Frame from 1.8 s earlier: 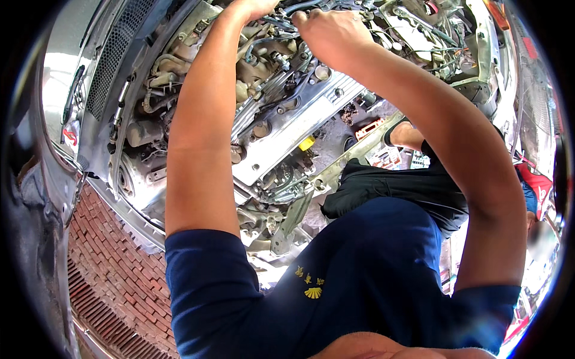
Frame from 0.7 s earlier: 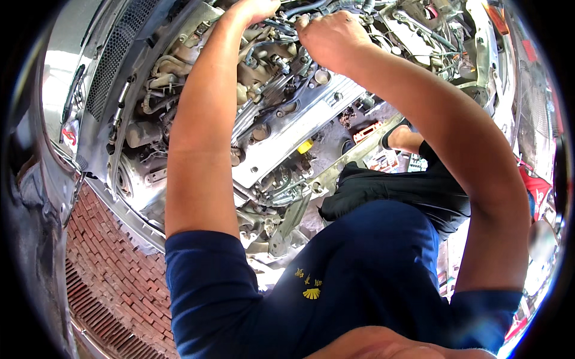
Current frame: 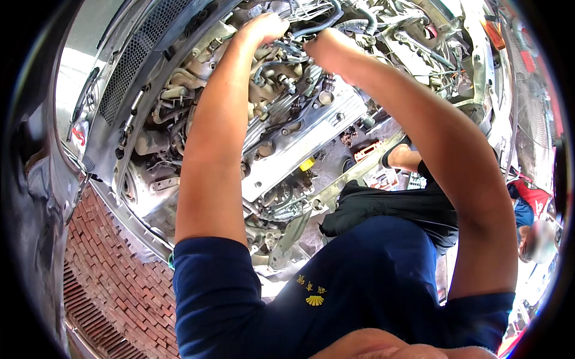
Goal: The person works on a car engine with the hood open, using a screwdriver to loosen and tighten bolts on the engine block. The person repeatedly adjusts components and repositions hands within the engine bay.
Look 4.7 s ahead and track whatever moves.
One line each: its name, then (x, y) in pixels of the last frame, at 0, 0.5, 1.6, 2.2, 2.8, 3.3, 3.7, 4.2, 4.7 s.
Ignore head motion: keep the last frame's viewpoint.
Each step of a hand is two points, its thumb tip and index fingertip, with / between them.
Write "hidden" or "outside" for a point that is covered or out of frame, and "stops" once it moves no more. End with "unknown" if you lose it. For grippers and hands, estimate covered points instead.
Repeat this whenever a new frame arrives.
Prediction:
teal-handled screwdriver: (305, 40) (308, 40) (309, 40) (306, 50) (305, 51) (307, 52) (323, 45) (292, 40) (306, 46)
left hand: (286, 25)/(275, 33) (290, 23)/(279, 34) (286, 24)/(277, 33) (288, 25)/(275, 34) (291, 25)/(280, 35) (287, 25)/(275, 35) (305, 26)/(300, 35) (268, 27)/(262, 31) (280, 26)/(274, 29)
right hand: (305, 51)/(315, 63) (305, 54)/(311, 58) (313, 55)/(320, 59) (299, 51)/(319, 63) (301, 50)/(308, 63) (303, 44)/(307, 54) (333, 60)/(336, 55) (292, 47)/(303, 53) (309, 54)/(320, 53)

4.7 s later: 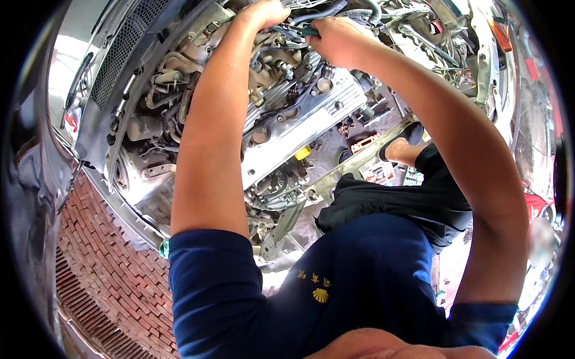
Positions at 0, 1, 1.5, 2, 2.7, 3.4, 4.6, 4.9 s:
teal-handled screwdriver: (308, 31) (376, 38) (426, 45) (436, 39) (437, 40) (411, 46) (392, 54) (349, 48)
left hand: (282, 11)/(276, 14) (268, 30)/(260, 31) (261, 36)/(251, 25) (257, 40)/(256, 32) (267, 36)/(257, 31) (272, 33)/(264, 27) (281, 34)/(269, 22) (286, 33)/(271, 25)
right hand: (311, 39)/(323, 40) (378, 46)/(368, 33) (428, 47)/(417, 31) (443, 45)/(428, 37) (444, 44)/(431, 34) (417, 50)/(403, 41) (398, 60)/(389, 42) (355, 66)/(352, 42)

